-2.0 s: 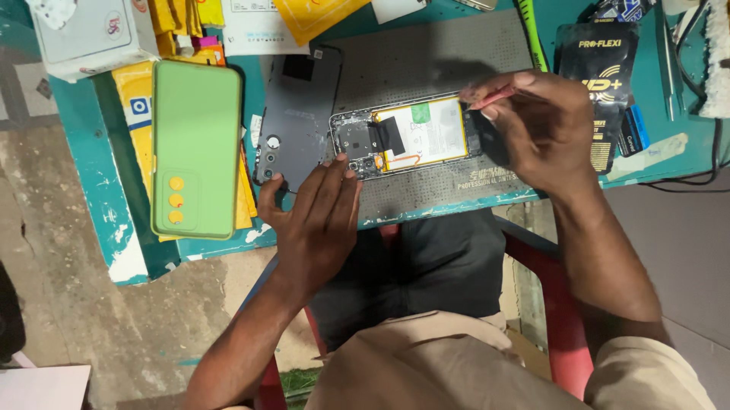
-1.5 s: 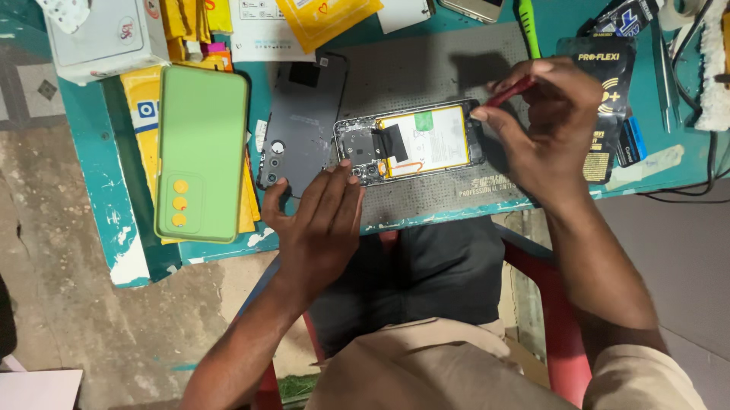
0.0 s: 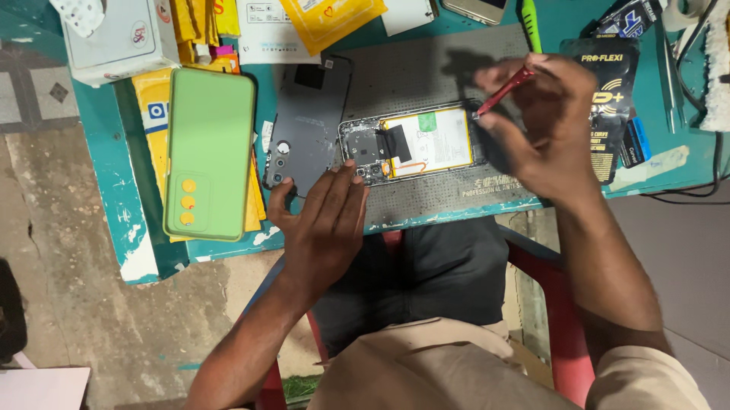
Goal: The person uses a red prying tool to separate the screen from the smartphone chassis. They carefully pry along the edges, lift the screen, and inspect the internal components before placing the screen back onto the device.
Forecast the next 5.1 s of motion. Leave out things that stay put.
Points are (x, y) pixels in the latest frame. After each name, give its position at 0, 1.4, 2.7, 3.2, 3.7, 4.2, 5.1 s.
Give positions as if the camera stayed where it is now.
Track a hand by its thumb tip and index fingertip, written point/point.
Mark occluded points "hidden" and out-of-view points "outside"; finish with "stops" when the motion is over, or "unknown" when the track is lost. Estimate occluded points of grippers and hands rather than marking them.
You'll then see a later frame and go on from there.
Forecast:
red screwdriver-like prying tool: (505, 90) (522, 95) (522, 89) (510, 95) stops
right hand: (478, 118)/(533, 64) (495, 117)/(558, 72) (491, 108)/(556, 55) (482, 133)/(544, 76) (492, 114)/(542, 60) (486, 122)/(551, 75) (482, 132)/(539, 75)

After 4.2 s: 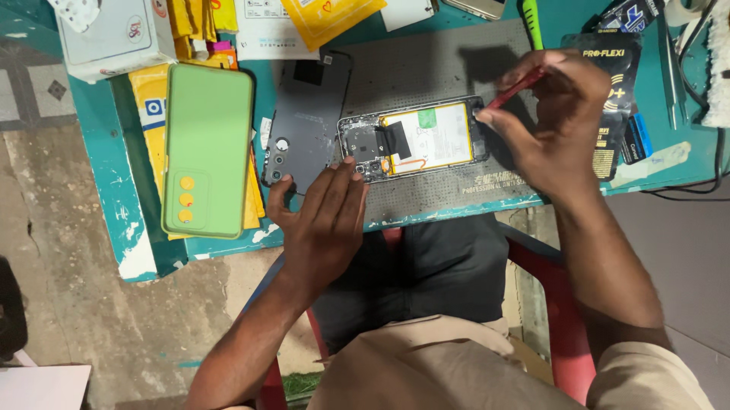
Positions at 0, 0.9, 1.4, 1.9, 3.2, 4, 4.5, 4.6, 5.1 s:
red screwdriver-like prying tool: (516, 89) (512, 89) (543, 69) (523, 80) (512, 79) (511, 80) (510, 79) (518, 70) (519, 70)
right hand: (486, 118)/(553, 71) (482, 128)/(541, 71) (509, 93)/(584, 48) (497, 99)/(559, 54) (502, 90)/(543, 56) (488, 115)/(542, 58) (486, 93)/(537, 38) (497, 94)/(545, 42) (484, 93)/(550, 32)

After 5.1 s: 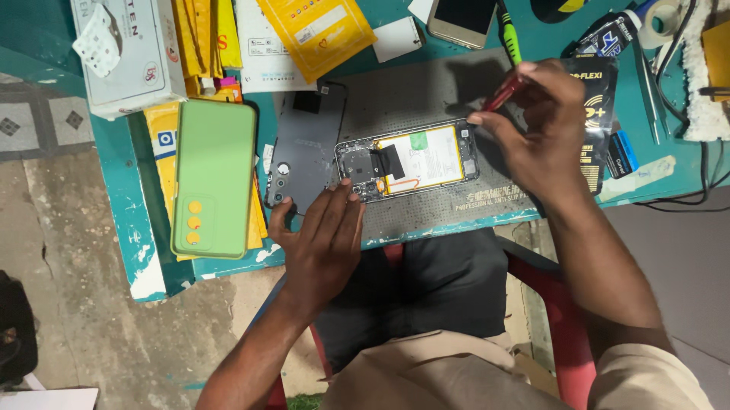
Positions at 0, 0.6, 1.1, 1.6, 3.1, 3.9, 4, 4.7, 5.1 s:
red screwdriver-like prying tool: (502, 95) (494, 99) (491, 98) (490, 107) (502, 93) (497, 99) (494, 100) (481, 107) (490, 96)
right hand: (472, 116)/(527, 61) (470, 131)/(523, 72) (477, 119)/(512, 65) (472, 135)/(509, 87) (484, 117)/(528, 69) (481, 116)/(524, 72) (478, 119)/(522, 76) (470, 117)/(503, 85) (469, 118)/(512, 77)

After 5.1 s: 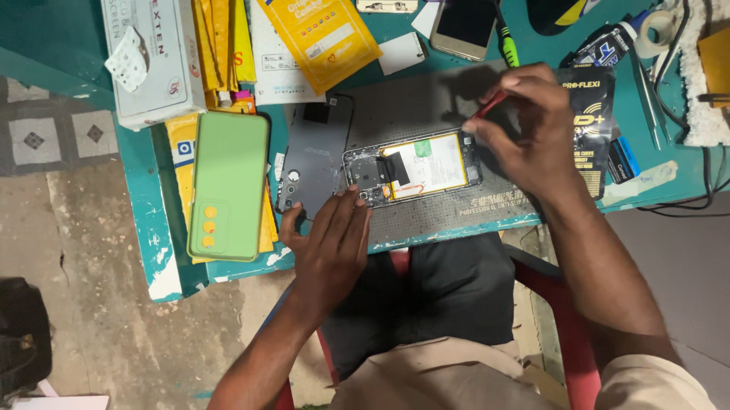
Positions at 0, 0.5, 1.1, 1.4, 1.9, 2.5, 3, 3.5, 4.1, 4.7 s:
red screwdriver-like prying tool: (490, 105) (486, 109) (488, 104) (493, 100) (492, 101) (494, 99) (491, 95) (515, 91) (508, 100) (513, 99)
left hand: (363, 214)/(361, 203) (364, 215)/(360, 204) (365, 215)/(361, 206) (365, 215)/(361, 206) (366, 215)/(361, 206) (365, 214)/(361, 207) (365, 215)/(360, 204) (366, 214)/(361, 205) (366, 212)/(352, 191) (373, 217)/(322, 132)
right hand: (471, 126)/(511, 87) (478, 121)/(509, 81) (468, 130)/(511, 78) (473, 128)/(523, 81) (472, 128)/(514, 79) (473, 122)/(518, 72) (470, 122)/(515, 73) (489, 112)/(543, 60) (490, 140)/(502, 96) (484, 196)/(489, 82)

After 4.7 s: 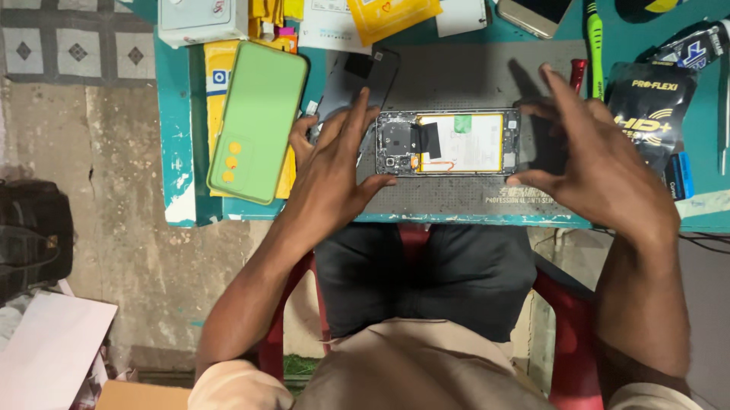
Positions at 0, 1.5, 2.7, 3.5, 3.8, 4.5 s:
opened smartphone with exposed battery: (447, 143) (476, 133) (476, 136) (470, 125) (476, 130) (482, 99)
left hand: (395, 187)/(361, 86) (384, 131)/(389, 114) (382, 131)/(395, 125) (391, 124)/(405, 118) (392, 122)/(404, 115) (385, 126)/(402, 78)
right hand: (514, 188)/(552, 64) (565, 119)/(565, 124) (569, 134)/(561, 138) (561, 128)/(558, 131) (568, 121)/(564, 124) (562, 106)/(567, 86)

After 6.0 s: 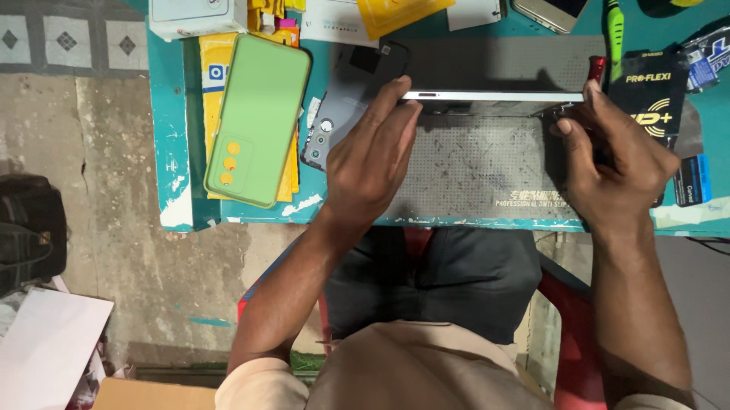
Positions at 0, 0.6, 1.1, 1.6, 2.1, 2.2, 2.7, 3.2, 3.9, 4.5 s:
left hand: (416, 116)/(410, 102) (409, 107)/(406, 102) (409, 138)/(405, 134) (447, 114)/(434, 106) (449, 107)/(433, 104) (447, 105)/(434, 105) (437, 99)/(429, 99) (432, 108)/(427, 110) (415, 138)/(411, 142) (413, 138)/(411, 137)
right hand: (569, 115)/(590, 86) (565, 115)/(589, 86) (563, 115)/(588, 86) (562, 117)/(586, 89) (560, 117)/(585, 88) (558, 116)/(583, 88) (559, 117)/(583, 88) (559, 117)/(585, 89) (558, 117)/(585, 88) (550, 123)/(588, 93)

